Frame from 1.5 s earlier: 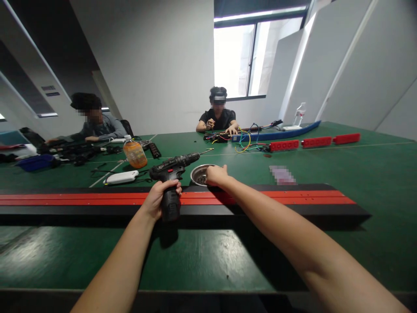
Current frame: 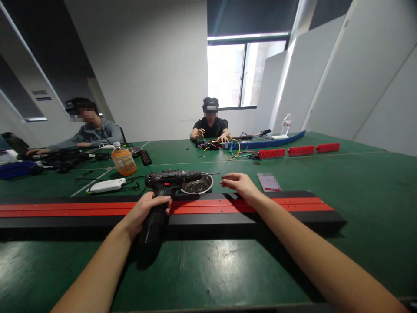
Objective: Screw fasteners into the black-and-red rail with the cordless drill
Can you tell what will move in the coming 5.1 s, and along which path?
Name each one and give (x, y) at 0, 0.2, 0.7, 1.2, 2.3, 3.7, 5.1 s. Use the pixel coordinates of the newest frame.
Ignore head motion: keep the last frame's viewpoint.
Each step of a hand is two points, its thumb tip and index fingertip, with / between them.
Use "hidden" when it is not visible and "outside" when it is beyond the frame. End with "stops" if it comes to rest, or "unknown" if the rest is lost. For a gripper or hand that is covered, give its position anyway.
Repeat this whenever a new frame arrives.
small dark screw: (221, 178) (221, 177) (220, 177) (222, 176) (224, 176) (225, 177) (222, 200)
left hand: (172, 199)/(170, 201) (172, 199)/(171, 201) (173, 200)/(171, 202) (172, 201)/(171, 203) (173, 201)/(171, 204) (173, 201)/(171, 205) (164, 210)/(159, 211)
right hand: (222, 181)/(221, 180) (222, 181)/(220, 179) (222, 179)/(221, 177) (222, 178)/(222, 175) (222, 174)/(224, 182) (224, 171)/(224, 181) (224, 175)/(227, 182)

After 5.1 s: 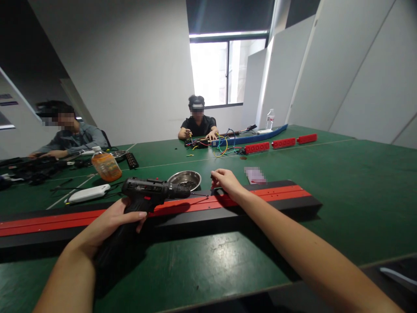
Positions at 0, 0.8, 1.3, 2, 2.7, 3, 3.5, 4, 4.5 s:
black cordless drill: (142, 199) (150, 181) (181, 158) (196, 151) (189, 154) (161, 169) (145, 184) (151, 185) (146, 185)
left hand: (148, 212)/(143, 214) (157, 195)/(153, 187) (188, 170)/(178, 150) (190, 157)/(185, 143) (186, 168)/(182, 153) (161, 186)/(166, 175) (157, 189)/(154, 193) (161, 191)/(160, 194) (157, 190)/(158, 192)
right hand: (210, 172)/(213, 179) (210, 173)/(211, 179) (210, 174)/(211, 180) (208, 174)/(210, 181) (208, 175)/(210, 181) (208, 175)/(210, 180) (211, 173)/(212, 177) (207, 183)/(208, 185) (191, 176)/(194, 175)

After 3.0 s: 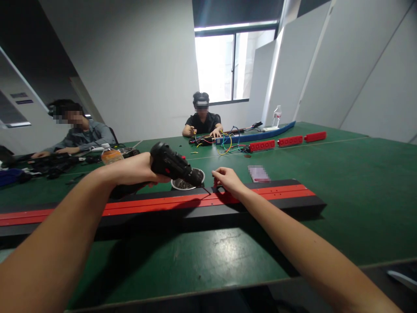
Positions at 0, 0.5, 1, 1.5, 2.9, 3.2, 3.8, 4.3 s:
black cordless drill: (167, 166) (151, 180) (157, 181) (152, 181) (154, 181) (154, 181) (157, 183) (159, 185)
small dark screw: hidden hidden hidden hidden hidden (193, 174) (218, 166) (219, 167)
left hand: (167, 183)/(171, 172) (163, 185)/(160, 189) (166, 187)/(165, 190) (163, 186)/(164, 188) (164, 186)/(164, 188) (164, 187)/(164, 189) (167, 191)/(166, 194) (169, 194)/(167, 193)
right hand: (212, 172)/(213, 178) (215, 171)/(215, 175) (211, 180)/(211, 182) (195, 173)/(197, 173) (190, 181)/(192, 178) (193, 175)/(195, 176) (217, 167)/(217, 173) (218, 166)/(219, 172)

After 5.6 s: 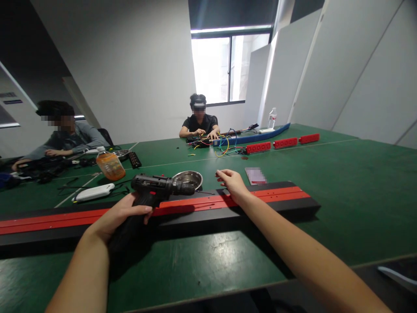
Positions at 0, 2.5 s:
left hand: (154, 206)/(151, 207) (159, 194)/(153, 193)
right hand: (216, 171)/(216, 175) (201, 176)/(204, 179)

